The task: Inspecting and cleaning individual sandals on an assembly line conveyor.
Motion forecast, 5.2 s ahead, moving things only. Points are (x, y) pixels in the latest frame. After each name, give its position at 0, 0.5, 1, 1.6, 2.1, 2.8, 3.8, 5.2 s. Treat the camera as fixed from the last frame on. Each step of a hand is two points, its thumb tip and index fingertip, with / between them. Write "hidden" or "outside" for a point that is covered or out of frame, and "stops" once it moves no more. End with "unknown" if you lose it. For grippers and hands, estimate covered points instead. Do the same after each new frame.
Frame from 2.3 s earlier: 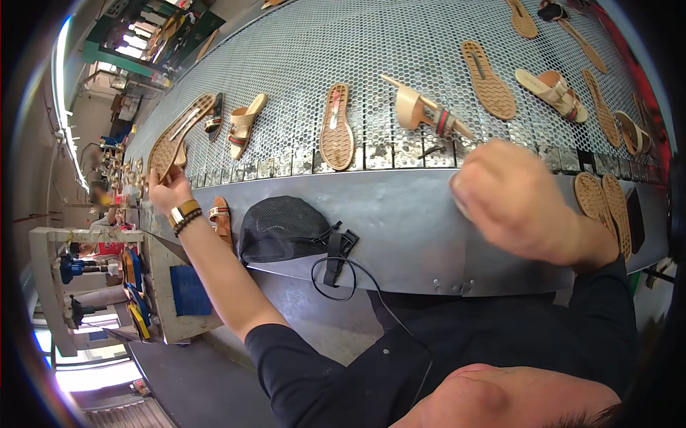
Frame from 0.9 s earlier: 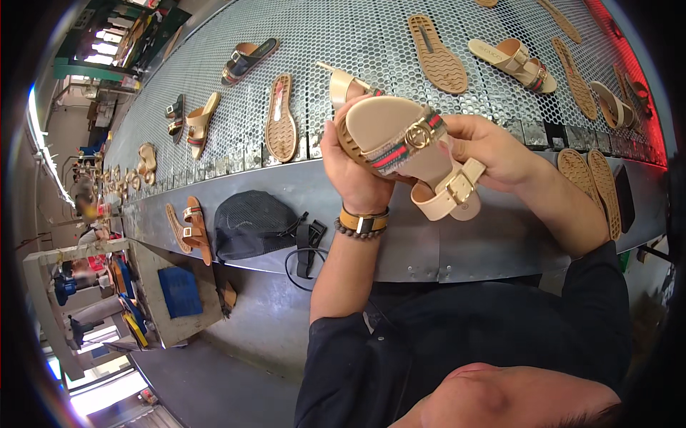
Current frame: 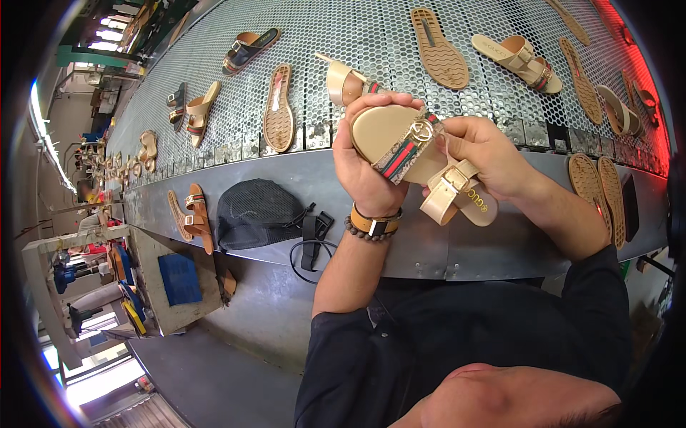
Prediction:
tan rubber outsole: (408, 147) (433, 145) (461, 137) (473, 134) (489, 139) (516, 148) (541, 153) hidden
beige sandal upper with striped strap: (424, 163) (446, 147) (470, 145) (475, 157) (466, 117) (533, 152) (547, 168) (409, 28)
beige sandal upper with striped strap: (348, 82) (348, 82) (348, 82) (348, 82) (348, 82) (348, 82) (348, 82) (472, 184)
left hand: (340, 121)/(387, 97) (402, 110)/(417, 89) (440, 121)/(433, 93) (439, 118)/(455, 117) (416, 117)/(424, 92) (518, 169)/(488, 95) (522, 134)/(514, 100) (452, 158)/(456, 137)
right hand: (437, 135)/(425, 150) (455, 114)/(446, 134) (484, 125)/(480, 129) (493, 139)/(495, 145) (521, 95)/(504, 97) (534, 167)/(541, 124) (544, 114)/(534, 123) (518, 196)/(521, 151)

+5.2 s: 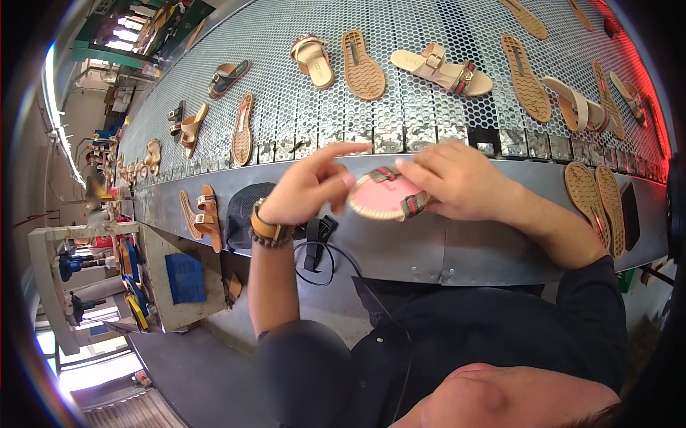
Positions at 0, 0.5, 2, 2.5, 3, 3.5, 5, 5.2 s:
tan rubber outsole: (242, 131) (247, 122) (449, 172) (469, 178) (492, 165) (519, 160) (563, 154) (565, 157)
beige sandal upper with striped strap: (399, 193) (406, 180) (459, 180) (474, 187) (478, 178) (495, 176) (544, 190) (543, 191)
left hand: (340, 171)/(353, 151) (257, 152)/(233, 134) (406, 133)/(433, 119) (411, 142)/(448, 137) (422, 130)/(461, 100) (487, 145)/(478, 112) (530, 166)/(518, 127) (524, 163)/(520, 140)
right hand: (424, 203)/(403, 159) (423, 196)/(411, 157) (480, 153)/(466, 175) (486, 161)/(485, 184) (497, 160)/(491, 175) (519, 157)/(514, 168) (542, 143)/(536, 151) (546, 142)/(539, 154)

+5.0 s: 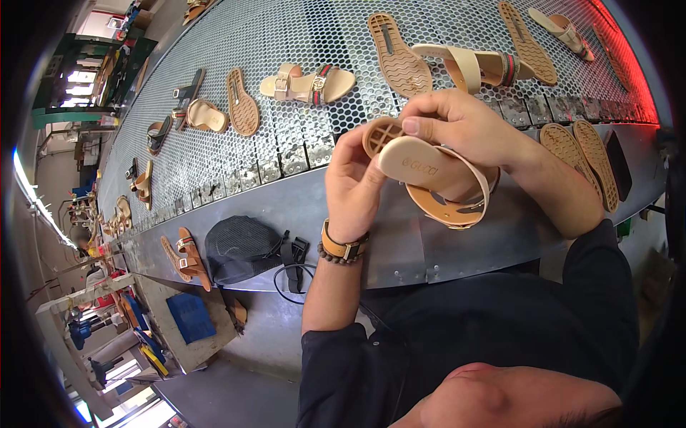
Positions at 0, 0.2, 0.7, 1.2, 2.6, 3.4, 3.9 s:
tan rubber outsole: (399, 144) (404, 147) (408, 139) (431, 149) (271, 137) hidden hidden
beige sandal upper with striped strap: (437, 177) (437, 178) (440, 147) (448, 154) (277, 130) (298, 122) (298, 122)
tan rubber outsole: (242, 103) (242, 103) (242, 103) (242, 103) (242, 103) (245, 88) (207, 62)
beige sandal upper with striped strap: (308, 85) (308, 85) (308, 85) (308, 85) (308, 85) (307, 85) (515, 76)
left hand: (391, 162)/(376, 121) (384, 160)/(382, 134) (403, 154)/(397, 107) (430, 168)/(420, 113) (220, 98)/(230, 86) (252, 112)/(248, 115) (185, 81)/(193, 79)
right hand: (402, 131)/(404, 140) (409, 128)/(412, 141) (443, 158)/(444, 122) (459, 173)/(453, 132) (579, 329)/(573, 371) (332, 80)/(340, 64) (529, 54)/(515, 13)

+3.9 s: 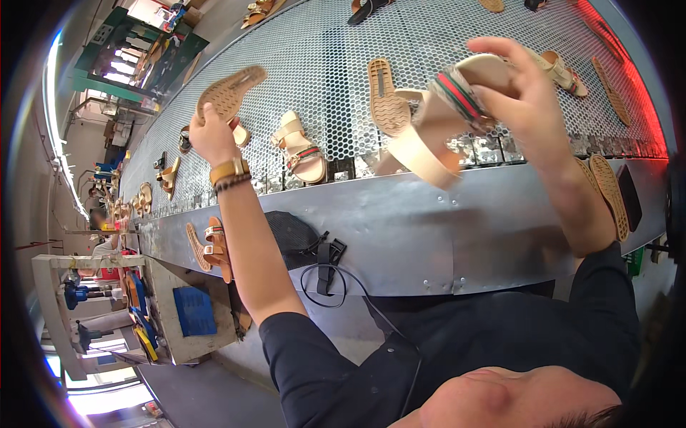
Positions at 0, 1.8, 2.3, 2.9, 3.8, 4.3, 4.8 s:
tan rubber outsole: (228, 94) (454, 171) (464, 178) (490, 160) (515, 148) (528, 141) (545, 149)
beige sandal upper with striped strap: (445, 118) (466, 181) (478, 188) (496, 164) (494, 145) (552, 168) (544, 193)
left hand: (211, 106)/(217, 105) (389, 140)/(422, 130) (414, 146)/(444, 135) (462, 147)/(464, 121) (444, 130)/(447, 111) (504, 153)/(501, 124) (512, 156)/(503, 135)
right hand: (464, 95)/(462, 56) (472, 157)/(456, 169) (479, 161)/(469, 176) (501, 139)/(490, 152) (536, 130)/(518, 129) (546, 149)/(528, 132) (536, 139)/(526, 135)

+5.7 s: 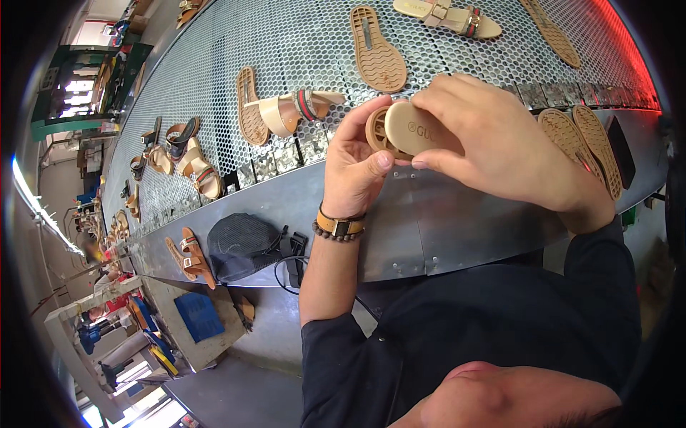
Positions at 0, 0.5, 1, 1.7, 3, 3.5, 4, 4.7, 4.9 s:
tan rubber outsole: (391, 133) (409, 129) (443, 140) hidden hidden hidden hidden hidden hidden
beige sandal upper with striped strap: (431, 134) (433, 129) (453, 156) (197, 101) (201, 115) stops
tan rubber outsole: (251, 107) (251, 107) (251, 107) (251, 107) (244, 99) (399, 128) (430, 134) (455, 123) (463, 120)
beige sandal upper with striped strap: (295, 109) (295, 109) (295, 109) (295, 109) (415, 127) (447, 70) (450, 138) (466, 135) (467, 125)
left hand: (391, 153)/(384, 97) (409, 145)/(398, 91) (383, 119)/(400, 87) (193, 155)/(201, 138) (263, 115)/(241, 119) (310, 97)/(332, 73) (369, 101)/(402, 78) (408, 92)/(430, 70) (435, 96)/(440, 75)
right hand: (429, 157)/(424, 110) (433, 158)/(435, 116) (417, 119)/(433, 136) (440, 64)/(442, 62) (442, 125)/(443, 110) (491, 52)/(453, 46) (463, 108)/(456, 128) (474, 104)/(474, 127) (480, 94)/(475, 116)

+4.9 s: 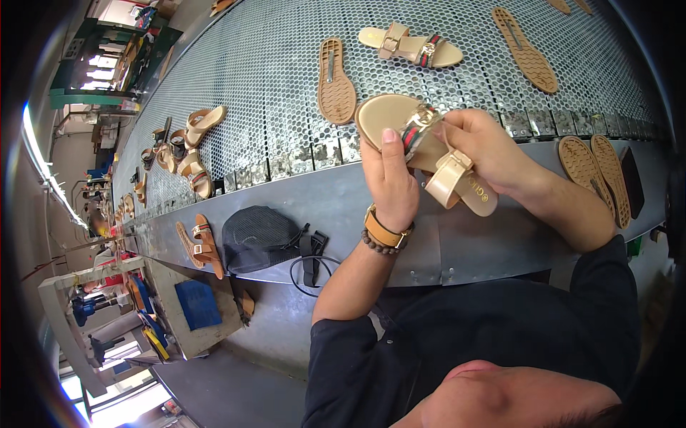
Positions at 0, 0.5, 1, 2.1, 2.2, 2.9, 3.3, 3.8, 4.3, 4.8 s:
tan rubber outsole: (413, 150) (441, 139) hidden (527, 130) (531, 129) (545, 140) (558, 139) (566, 133) (567, 142) (559, 138)
beige sandal upper with striped strap: (429, 152) (435, 151) (455, 156) (501, 185) (505, 181) (543, 162) (534, 148) (536, 141) (537, 156) (537, 150)
left hand: (379, 129)/(393, 106) (405, 122)/(392, 97) (409, 123)/(406, 102) (468, 142)/(466, 125) (467, 139)/(465, 123) (502, 158)/(492, 106) (520, 165)/(501, 107) (535, 160)/(511, 102) (508, 123)/(503, 93) (501, 112)/(496, 106)
right hand: (433, 124)/(429, 145) (452, 131)/(450, 137) (462, 126)/(462, 141) (497, 122)/(504, 117) (494, 120)/(497, 117) (540, 144)/(541, 114) (536, 171)/(541, 121) (541, 166)/(550, 144) (528, 121)/(527, 130) (528, 102)/(531, 113)

